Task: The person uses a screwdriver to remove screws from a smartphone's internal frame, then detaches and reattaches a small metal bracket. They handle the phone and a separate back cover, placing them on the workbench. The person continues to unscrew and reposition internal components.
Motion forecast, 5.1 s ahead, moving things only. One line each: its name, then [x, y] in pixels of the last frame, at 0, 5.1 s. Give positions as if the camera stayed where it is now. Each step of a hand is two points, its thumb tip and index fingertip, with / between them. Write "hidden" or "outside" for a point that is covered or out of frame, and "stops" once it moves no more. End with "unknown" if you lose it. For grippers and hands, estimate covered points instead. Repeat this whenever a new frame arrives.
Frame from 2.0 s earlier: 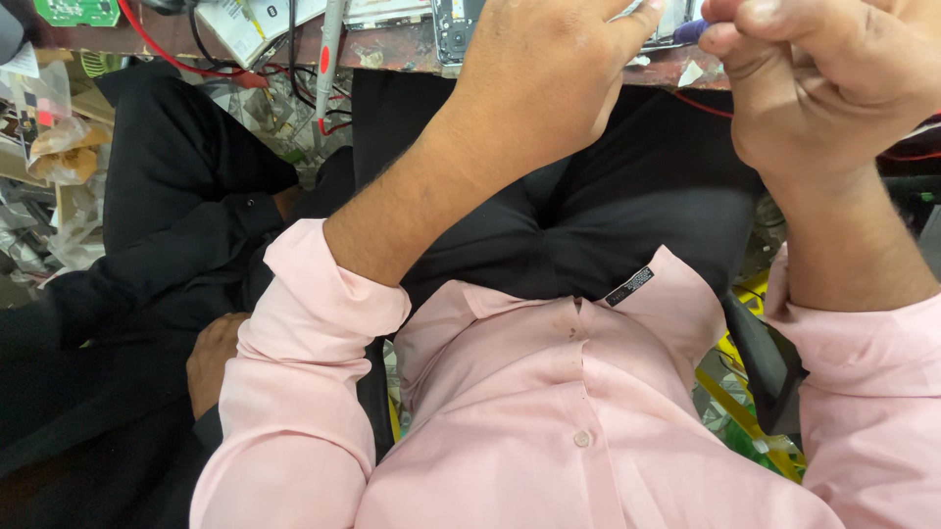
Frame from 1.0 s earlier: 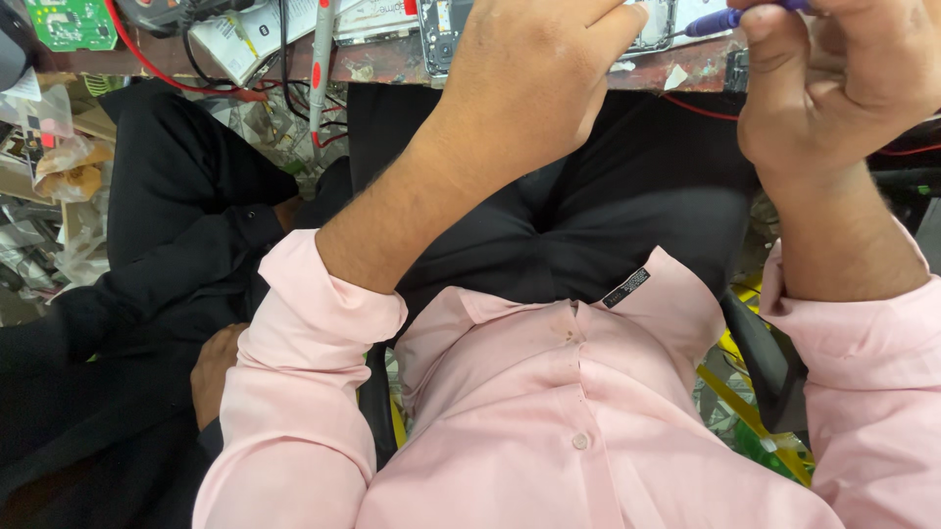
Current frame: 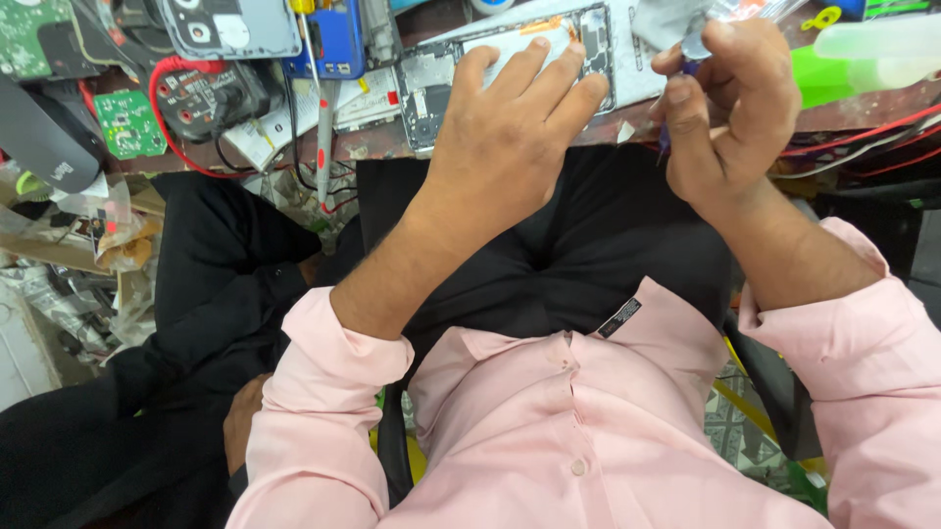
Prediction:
right hand: [676, 78]/[714, 29] [638, 107]/[632, 86]

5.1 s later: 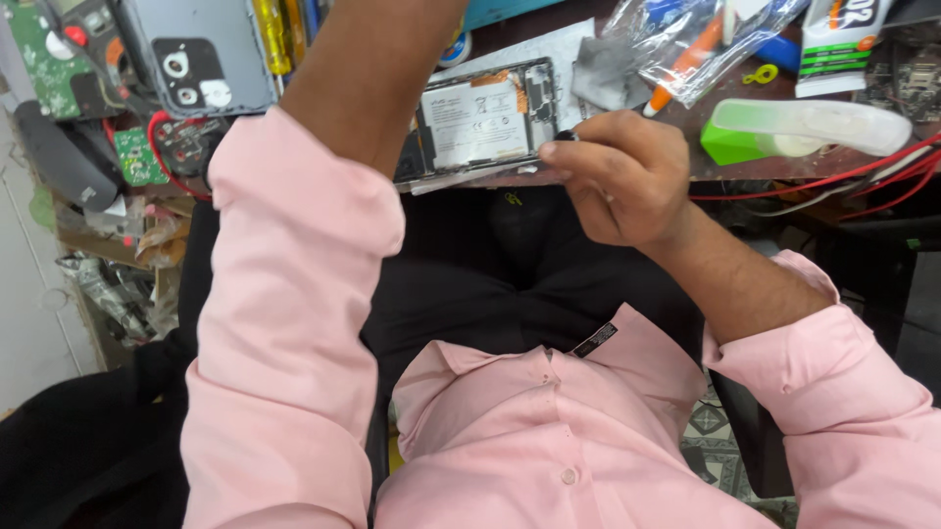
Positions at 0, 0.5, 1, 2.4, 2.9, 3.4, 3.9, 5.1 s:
small dark metal bracket: [565, 138] [559, 146] [565, 136] [592, 126] [591, 129] [608, 119] [626, 95] [549, 103]
right hand: [566, 160]/[549, 145] [559, 168]/[545, 159] [560, 161]/[551, 148] [586, 128]/[600, 113] [589, 133]/[598, 119] [610, 129]/[619, 106] [627, 108]/[632, 56] [563, 113]/[557, 48]

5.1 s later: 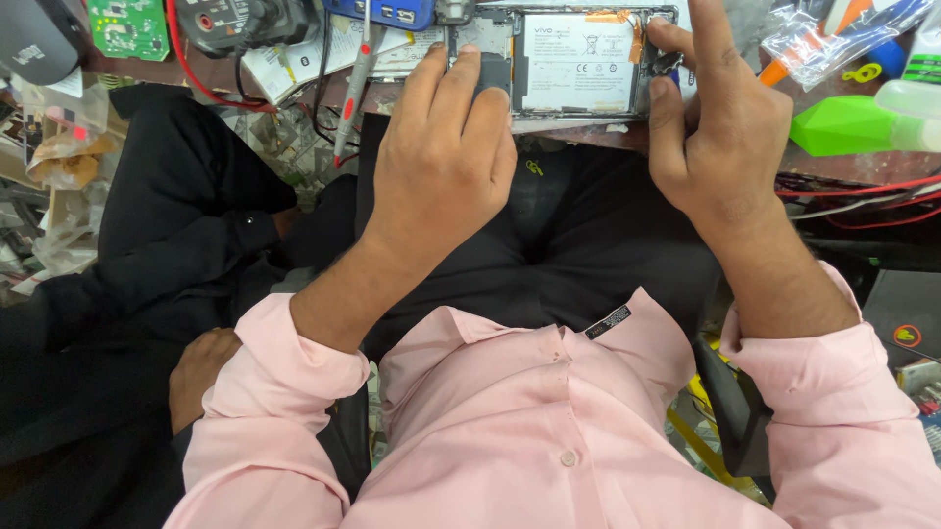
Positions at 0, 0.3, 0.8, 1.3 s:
opened smartphone with exposed battery: [566, 63] [583, 74] [573, 78] hidden
small dark metal bracket: [665, 62] [684, 66] hidden hidden
left hand: [500, 116]/[489, 103] [513, 131]/[501, 114] [507, 118]/[487, 102] [553, 206]/[542, 186]
right hand: [665, 79]/outside [688, 91]/[731, 10] [608, 138]/[646, 51] unknown

